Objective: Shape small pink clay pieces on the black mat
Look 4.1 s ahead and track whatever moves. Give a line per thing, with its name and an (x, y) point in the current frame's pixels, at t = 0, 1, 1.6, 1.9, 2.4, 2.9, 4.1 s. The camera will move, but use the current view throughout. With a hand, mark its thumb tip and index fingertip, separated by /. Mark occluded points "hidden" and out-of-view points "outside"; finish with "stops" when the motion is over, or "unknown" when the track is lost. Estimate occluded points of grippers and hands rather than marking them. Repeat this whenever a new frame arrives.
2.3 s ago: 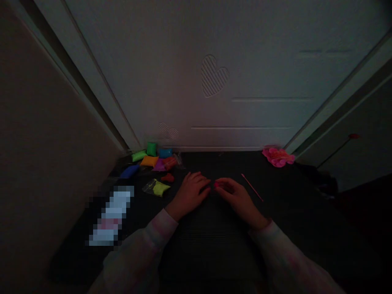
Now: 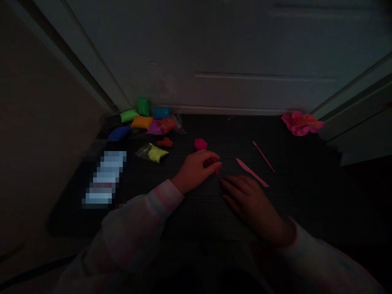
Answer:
right hand: (226, 197)/(219, 186) (226, 208)/(219, 186) (226, 205)/(220, 182) (225, 206)/(220, 182) (224, 204)/(219, 180) (223, 206)/(218, 181) (248, 181)/(246, 165)

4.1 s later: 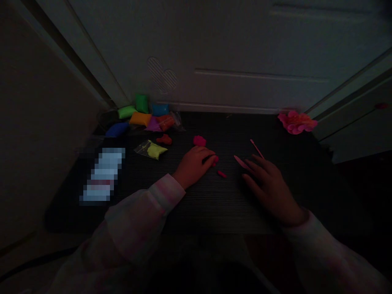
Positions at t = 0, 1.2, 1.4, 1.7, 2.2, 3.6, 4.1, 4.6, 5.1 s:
small pink clay roll: (222, 174) (227, 176) (228, 177) (231, 174) (227, 178) (225, 189) hidden hidden hidden
left hand: (216, 158)/(216, 156) (217, 166)/(223, 163) (216, 161)/(220, 159) (215, 158)/(218, 156) (213, 155)/(216, 155) stops
right hand: (245, 177)/(244, 161) (224, 205)/(220, 184) (227, 200)/(224, 178) (230, 194)/(228, 172) (229, 186)/(224, 178) (226, 203)/(221, 181) (226, 198)/(224, 177) stops

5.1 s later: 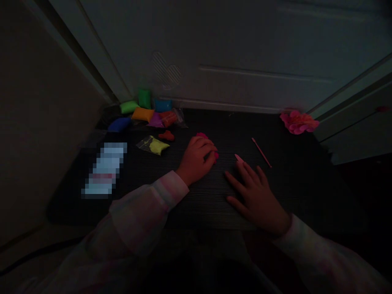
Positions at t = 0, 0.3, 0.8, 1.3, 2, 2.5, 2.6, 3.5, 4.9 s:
pink plastic clay knife: (241, 161) (241, 161) (247, 168) (248, 173) (241, 175) (241, 176) (241, 176) (241, 176) (237, 176)
small pink clay roll: hidden (228, 179) (228, 180) (232, 171) stops
left hand: (215, 152)/(218, 152) (223, 166)/(227, 162) (225, 179)/(224, 178) (232, 175)/(228, 173) (232, 175)/(230, 173) (232, 175)/(229, 173) (232, 175)/(229, 173) (225, 169)/(231, 166) (225, 169)/(229, 165)
right hand: (227, 196)/(225, 174) (239, 187)/(238, 166) (251, 171)/(250, 172) (249, 185)/(245, 175) (245, 190)/(237, 176) (244, 190)/(237, 176) (244, 190)/(237, 176) (244, 190)/(237, 176) (239, 188)/(232, 178)

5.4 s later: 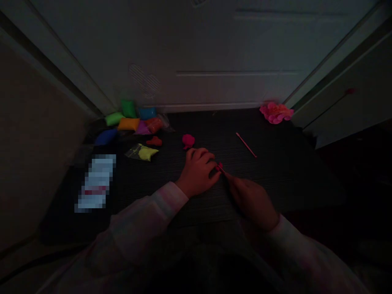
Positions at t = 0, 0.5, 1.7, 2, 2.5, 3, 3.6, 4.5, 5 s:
pink plastic clay knife: (225, 172) (223, 164) (228, 147) hidden hidden hidden hidden hidden hidden
small pink clay roll: (219, 167) hidden (186, 139) (187, 141) (184, 141) hidden hidden hidden hidden
left hand: (220, 173)/(216, 168) (218, 170)/(217, 166) (180, 135)/(183, 134) (184, 139)/(186, 138) (183, 137)/(185, 140) (174, 130)/(179, 143) (185, 139)/(186, 140) (186, 139)/(185, 141) (171, 130)/(177, 142)
right hand: (229, 183)/(223, 173) (230, 178)/(224, 167) (218, 162)/(214, 160) (213, 154)/(210, 150) (208, 139)/(206, 133) (209, 142)/(206, 137) (211, 141)/(208, 136) stops

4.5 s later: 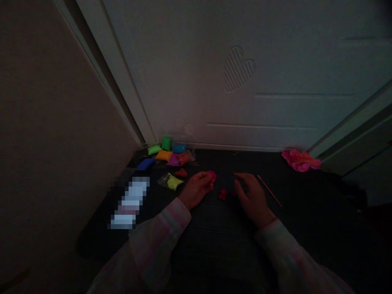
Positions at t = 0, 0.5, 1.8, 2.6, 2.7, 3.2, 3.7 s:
left hand: (213, 176)/(211, 178) (200, 166)/(204, 178) (208, 172)/(209, 175) (204, 168)/(206, 179) (200, 165)/(204, 179) (209, 176)/(212, 171) (212, 176)/(209, 178)

